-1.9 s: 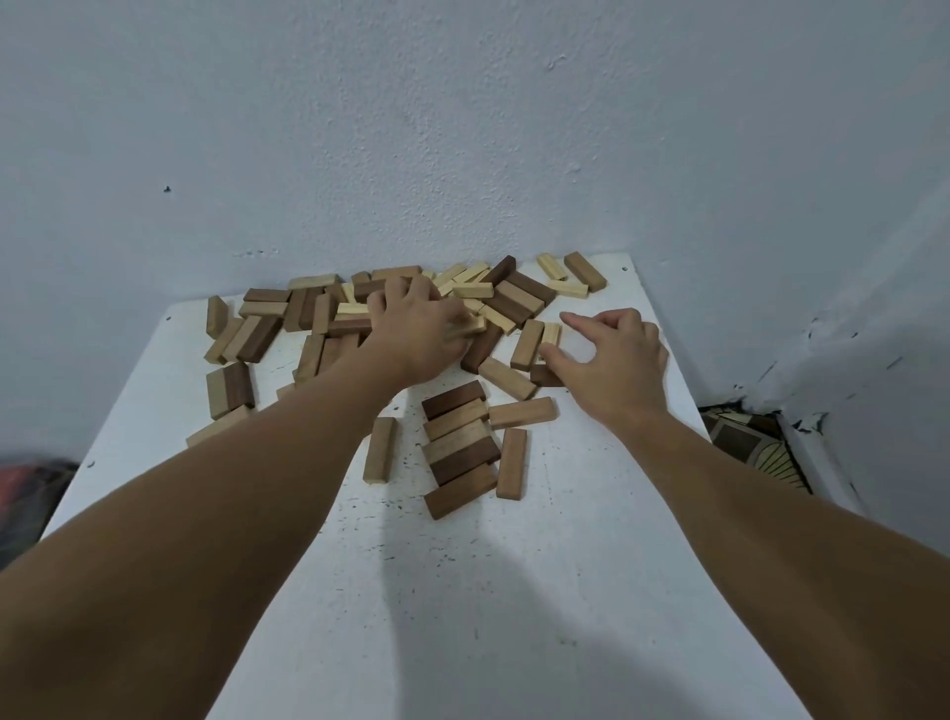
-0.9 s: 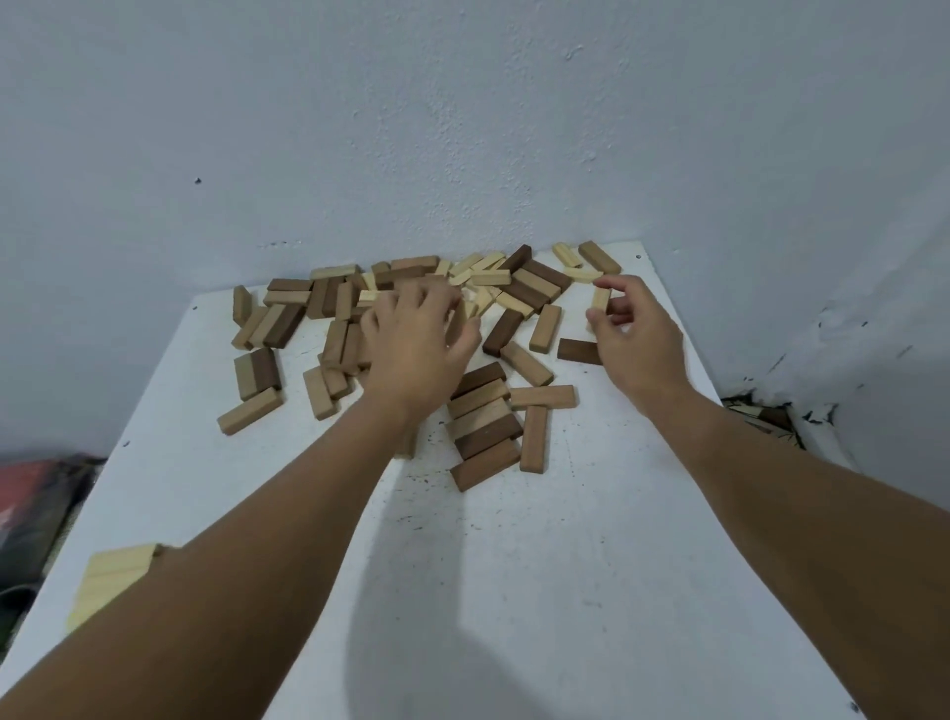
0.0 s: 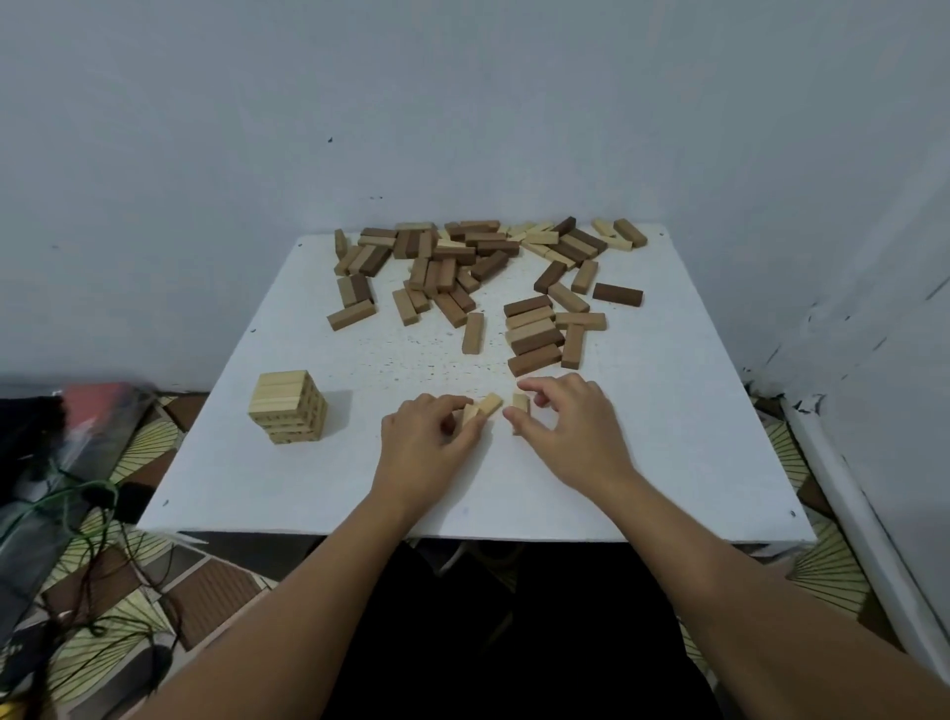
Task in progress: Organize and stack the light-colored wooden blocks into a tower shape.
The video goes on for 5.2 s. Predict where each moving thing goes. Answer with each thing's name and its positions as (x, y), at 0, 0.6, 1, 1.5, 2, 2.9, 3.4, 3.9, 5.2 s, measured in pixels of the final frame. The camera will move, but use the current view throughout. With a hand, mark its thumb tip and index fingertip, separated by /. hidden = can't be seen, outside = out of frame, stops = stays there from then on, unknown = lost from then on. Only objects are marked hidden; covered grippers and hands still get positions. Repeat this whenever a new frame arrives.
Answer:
pair of light wooden blocks: (484, 408) (480, 407) (481, 406) (482, 419) (480, 417) (477, 418) (478, 416) (322, 356) (267, 389)
light wooden block: (521, 408) (499, 414) (501, 414) (499, 419) (499, 418) (499, 418) (500, 416) (349, 356) (291, 387)
left hand: (483, 406)/(477, 403) (469, 407)/(471, 399) (477, 406)/(468, 395) (469, 408)/(471, 396) (470, 411)/(472, 401) (480, 440)/(475, 399) (488, 436)/(487, 395) (329, 377)/(330, 323) (255, 418)/(264, 366)
right hand: (507, 407)/(517, 384) (507, 423)/(501, 384) (490, 431)/(505, 372) (490, 433)/(495, 389) (490, 431)/(496, 383) (489, 432)/(495, 387) (487, 438)/(491, 388) (334, 385)/(338, 327) (279, 415)/(288, 362)

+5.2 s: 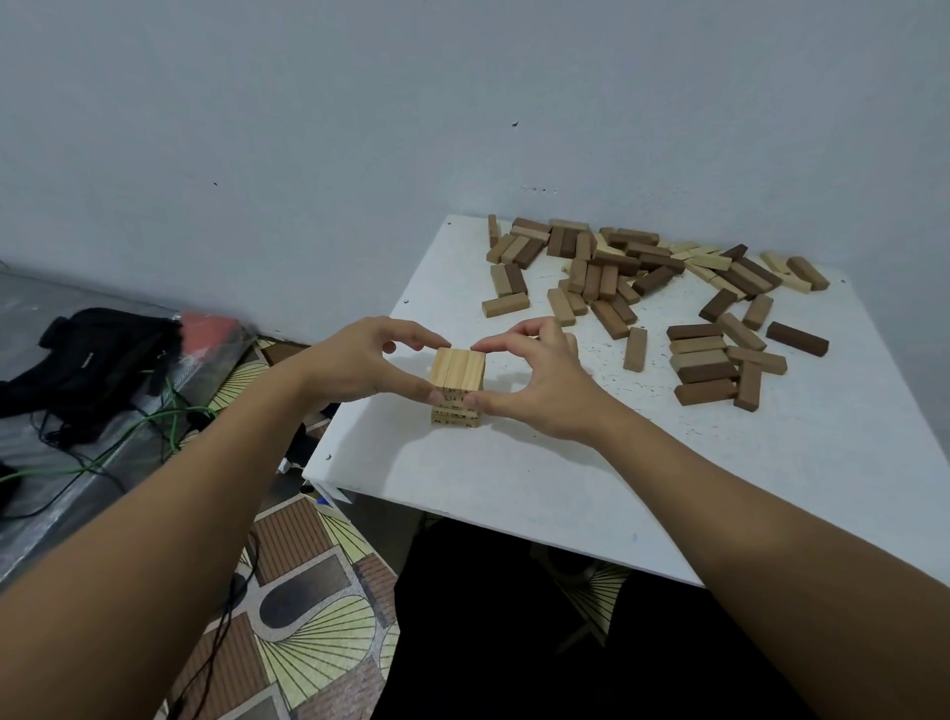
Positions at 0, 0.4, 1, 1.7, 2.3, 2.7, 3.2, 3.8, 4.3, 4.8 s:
pair of light wooden blocks: (710, 261) (710, 261) (710, 261) (710, 261) (710, 261) (710, 261) (710, 261) (710, 265) (712, 272) (694, 285)
left hand: (440, 396)/(449, 344) (443, 394)/(450, 344) (448, 390)/(459, 351) (452, 396)/(460, 348) (472, 276)/(433, 243) (656, 318)/(632, 260) (709, 297)/(698, 276) (730, 288)/(706, 288) (724, 285)/(706, 269) (705, 286)/(681, 282)
right hand: (465, 398)/(473, 345) (468, 395)/(473, 343) (464, 394)/(473, 343) (465, 396)/(474, 343) (560, 350)/(569, 320) (692, 348)/(706, 321) (757, 300)/(755, 288) (785, 296)/(782, 287) (759, 306)/(745, 294) (757, 309)/(758, 304)

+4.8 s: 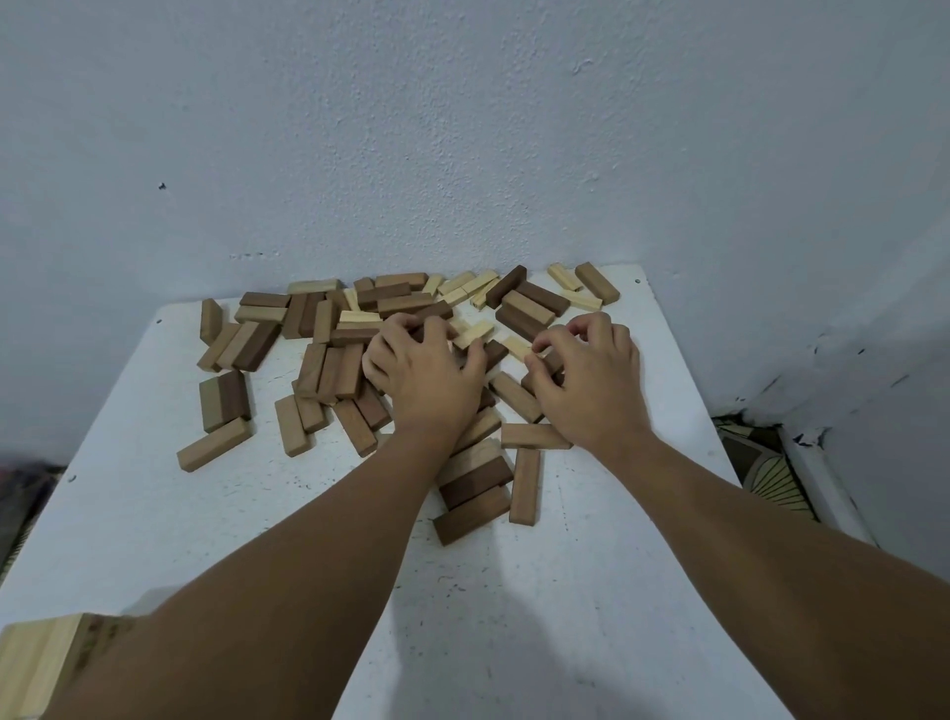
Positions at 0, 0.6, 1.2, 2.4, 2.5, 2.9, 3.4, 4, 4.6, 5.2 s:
pair of light wooden blocks: (472, 333) (464, 340) (483, 346) (387, 414) (390, 476) (375, 661) (366, 662) (376, 683) (374, 685) (383, 690)
light wooden block: (518, 347) (516, 349) (516, 354) (482, 358) (475, 410) (443, 630) (438, 670) (413, 688) outside outside
left hand: (474, 340)/(451, 337) (467, 334)/(456, 338) (499, 343)/(472, 330) (401, 425)/(389, 413) (407, 487)/(393, 467) (386, 666)/(376, 623) (365, 661)/(362, 615) (395, 719)/(375, 612) (362, 714)/(342, 588) (300, 691)/(335, 574)
right hand: (535, 360)/(538, 349) (534, 355)/(544, 352) (522, 363)/(528, 349) (492, 365)/(491, 358) (476, 427)/(482, 393) (433, 654)/(436, 582) (431, 694)/(420, 610) (436, 703)/(429, 597) (473, 669)/(445, 586) (416, 662)/(419, 556)

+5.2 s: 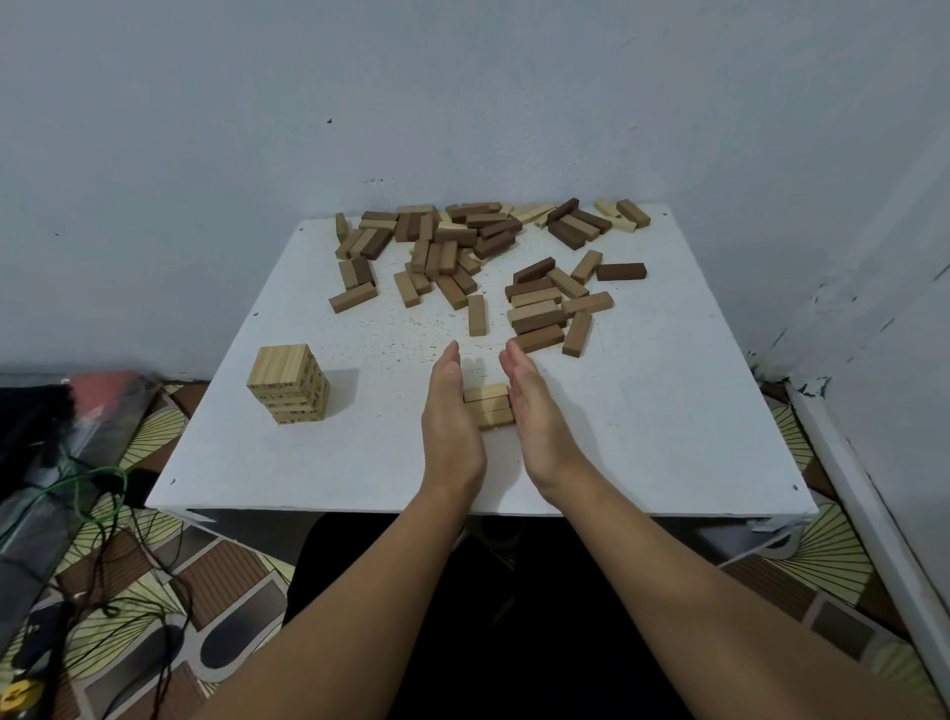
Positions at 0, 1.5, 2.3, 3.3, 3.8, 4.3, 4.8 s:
pair of light wooden blocks: (487, 399) (487, 400) (487, 401) (306, 315) (272, 348) (276, 354) (277, 353)
light wooden block: (494, 419) (490, 421) (488, 421) (306, 341) (271, 368) stops
left hand: (450, 364)/(456, 340) (475, 435)/(462, 379) (476, 431)/(466, 390) (288, 351)/(289, 296) (249, 375)/(253, 331) (253, 380)/(257, 339) (237, 376)/(239, 331)
right hand: (514, 365)/(507, 339) (513, 426)/(509, 365) (508, 424)/(501, 377) (337, 352)/(332, 301) (283, 375)/(290, 332) (289, 379)/(295, 337) (295, 369)/(307, 319)

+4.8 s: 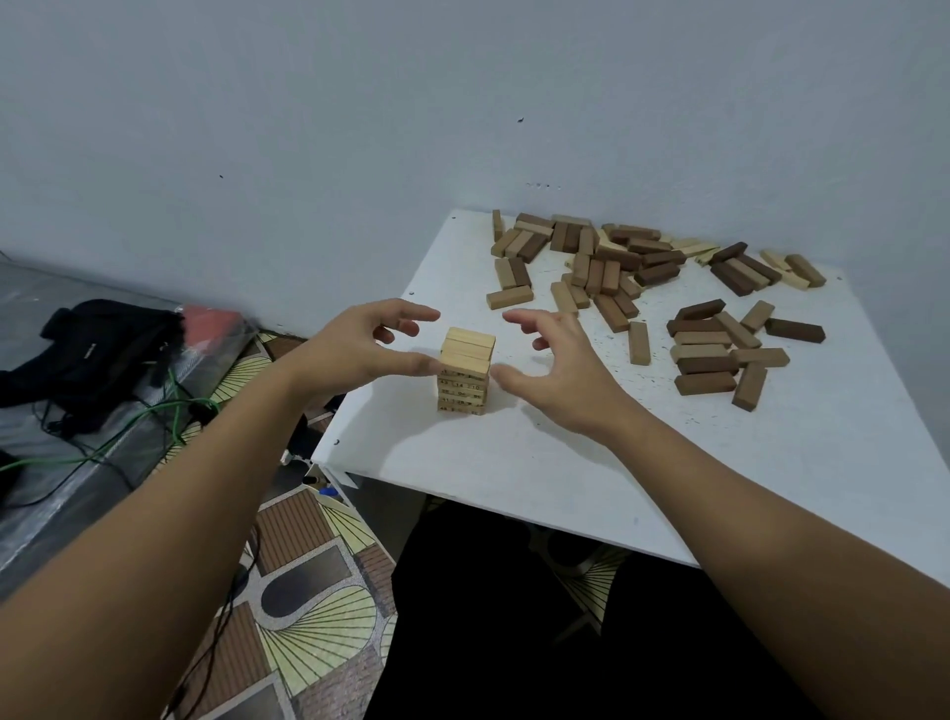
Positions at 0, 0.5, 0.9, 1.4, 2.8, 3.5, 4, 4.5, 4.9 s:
left hand: (439, 359)/(440, 315) (416, 307)/(443, 313) (417, 318)/(451, 316) (420, 302)/(452, 310) (453, 377)/(465, 328) (452, 380)/(465, 341) (406, 300)/(437, 320) (415, 309)/(487, 333) (418, 314)/(492, 343)
right hand: (492, 365)/(504, 317) (503, 342)/(499, 328) (486, 322)/(478, 327) (490, 324)/(475, 323) (473, 380)/(481, 333) (473, 377)/(482, 331) (510, 340)/(494, 322) (503, 339)/(456, 343) (501, 343)/(449, 348)

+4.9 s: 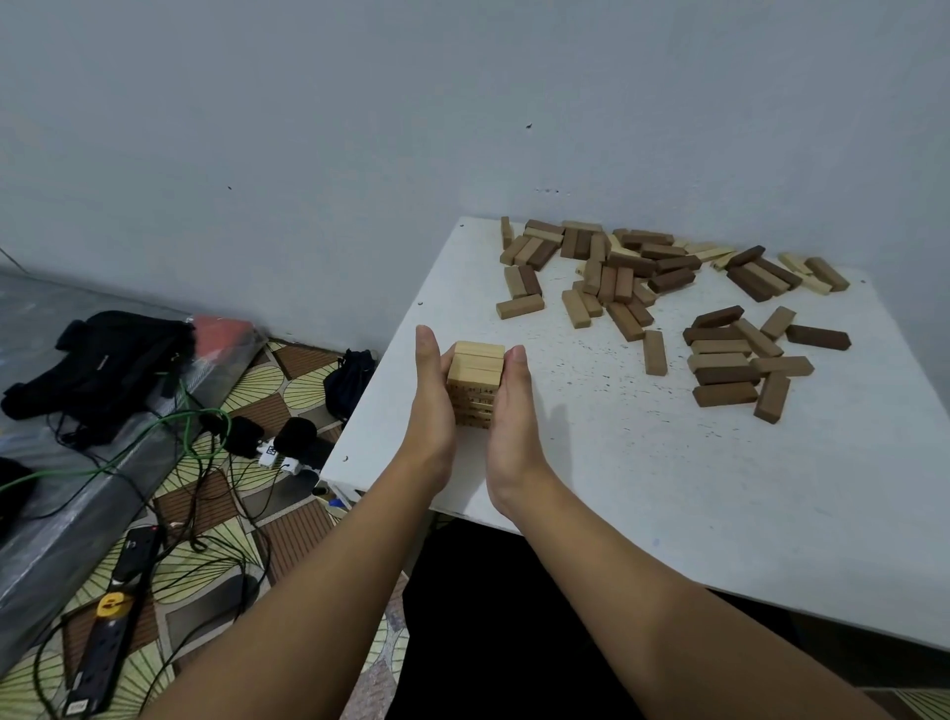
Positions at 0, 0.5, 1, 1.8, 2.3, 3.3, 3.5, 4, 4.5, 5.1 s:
light wooden block: (816, 284) (816, 284) (816, 284) (816, 284) (816, 284) (795, 300) stops
two pale wooden blocks: hidden hidden hidden (720, 256) (720, 256) (720, 256) (720, 256) (712, 268) (680, 291) (678, 292)
left hand: (427, 328)/(504, 356) (430, 324)/(471, 326) (406, 312)/(452, 318) (686, 325)/(675, 293) (712, 288)/(685, 284) (707, 274)/(694, 263) (730, 266)/(726, 251) (728, 273)/(703, 269) (687, 306)/(675, 301) (681, 304)/(674, 299)
right hand: (513, 357)/(459, 361) (505, 341)/(491, 339) (513, 338)/(507, 331) (745, 362)/(751, 327) (789, 343)/(780, 325) (819, 298)/(801, 287) (816, 301)/(801, 286) (797, 299)/(807, 274) (793, 298)/(801, 277) (781, 296)/(790, 275)

